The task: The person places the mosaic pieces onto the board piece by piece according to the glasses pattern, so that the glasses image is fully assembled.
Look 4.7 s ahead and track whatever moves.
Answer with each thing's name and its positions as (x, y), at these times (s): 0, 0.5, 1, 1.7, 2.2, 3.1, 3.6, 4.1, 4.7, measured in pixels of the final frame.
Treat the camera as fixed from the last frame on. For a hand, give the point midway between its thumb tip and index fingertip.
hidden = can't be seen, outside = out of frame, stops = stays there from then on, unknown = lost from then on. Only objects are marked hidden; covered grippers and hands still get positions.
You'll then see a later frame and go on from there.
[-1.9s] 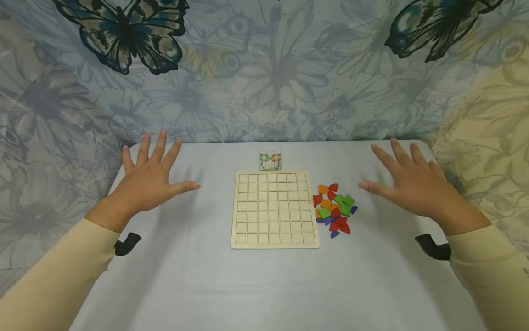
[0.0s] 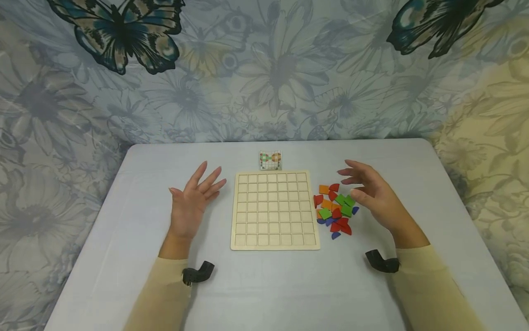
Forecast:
red quarter-circle mosaic piece: (318, 200) (318, 200) (318, 200) (318, 200) (318, 200) (319, 198) (321, 197) (314, 195) (291, 188)
left hand: (198, 173) (231, 187) (256, 215) (248, 214) (248, 214) unknown
right hand: (354, 176) (335, 189) (326, 198) (322, 201) (321, 201) (326, 200) (327, 200) (321, 196) (296, 188)

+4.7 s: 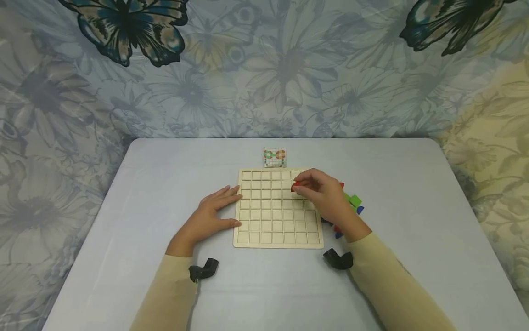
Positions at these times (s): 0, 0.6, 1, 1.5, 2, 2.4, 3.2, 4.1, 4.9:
red quarter-circle mosaic piece: (296, 186) (266, 183) (251, 184) stops
right hand: (301, 186) (272, 179) (258, 181) (254, 182) (252, 182) (251, 177) (285, 167) (350, 163) (337, 188)

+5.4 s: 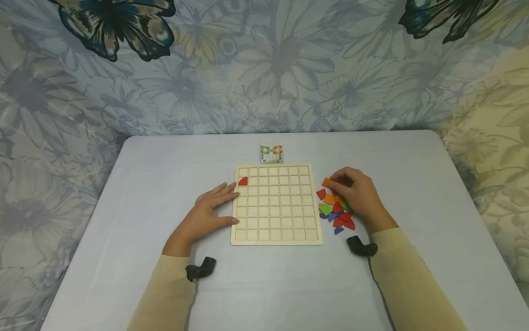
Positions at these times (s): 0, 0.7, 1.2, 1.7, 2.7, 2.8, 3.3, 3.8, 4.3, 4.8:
orange square mosaic piece: (327, 183) (318, 184) (297, 189) (269, 182) (252, 181) stops
right hand: (338, 182) (327, 179) (307, 186) (278, 180) (261, 176) (262, 176) (260, 173) (268, 165) (297, 156) (329, 157)

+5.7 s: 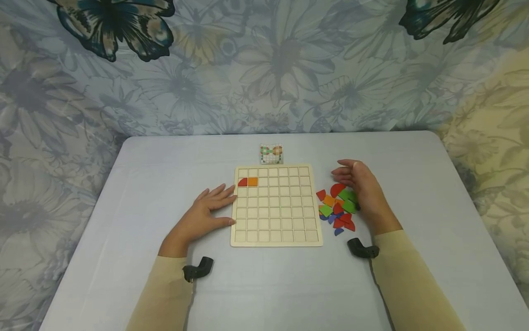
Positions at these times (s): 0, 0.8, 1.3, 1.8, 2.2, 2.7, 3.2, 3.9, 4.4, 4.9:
red quarter-circle mosaic piece: (321, 195) (321, 195) (321, 191) (324, 190) (329, 187) (334, 177) (318, 187) (288, 189) (272, 179) (262, 180)
right hand: (352, 163) (328, 190) (329, 193) (331, 193) (332, 189) (337, 177) (322, 186) (295, 190) (279, 179) (270, 179)

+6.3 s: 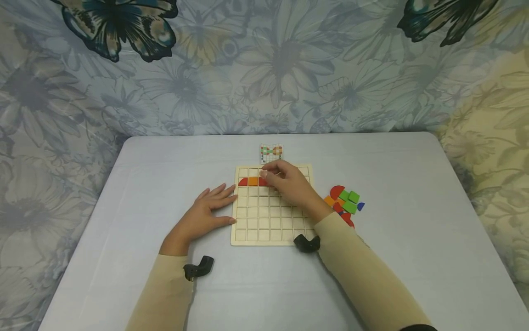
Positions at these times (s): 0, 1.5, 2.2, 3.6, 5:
orange square mosaic piece: (329, 200) (329, 200) (329, 200) (330, 199) (257, 192)
right hand: (269, 172) (363, 169) (337, 199) (338, 201) (266, 190)

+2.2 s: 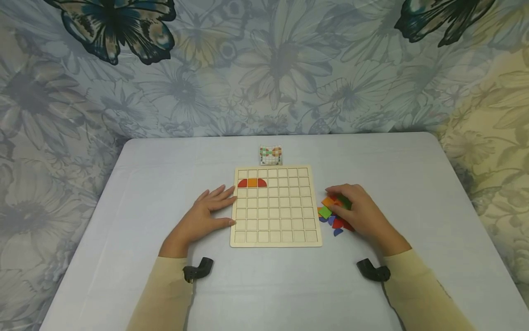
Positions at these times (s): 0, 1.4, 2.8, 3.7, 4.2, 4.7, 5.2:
orange square mosaic piece: (328, 201) (329, 200) (256, 193) (241, 191) stops
right hand: (336, 199) (337, 202) (265, 191) (250, 188) (248, 188) (247, 186) (259, 173)

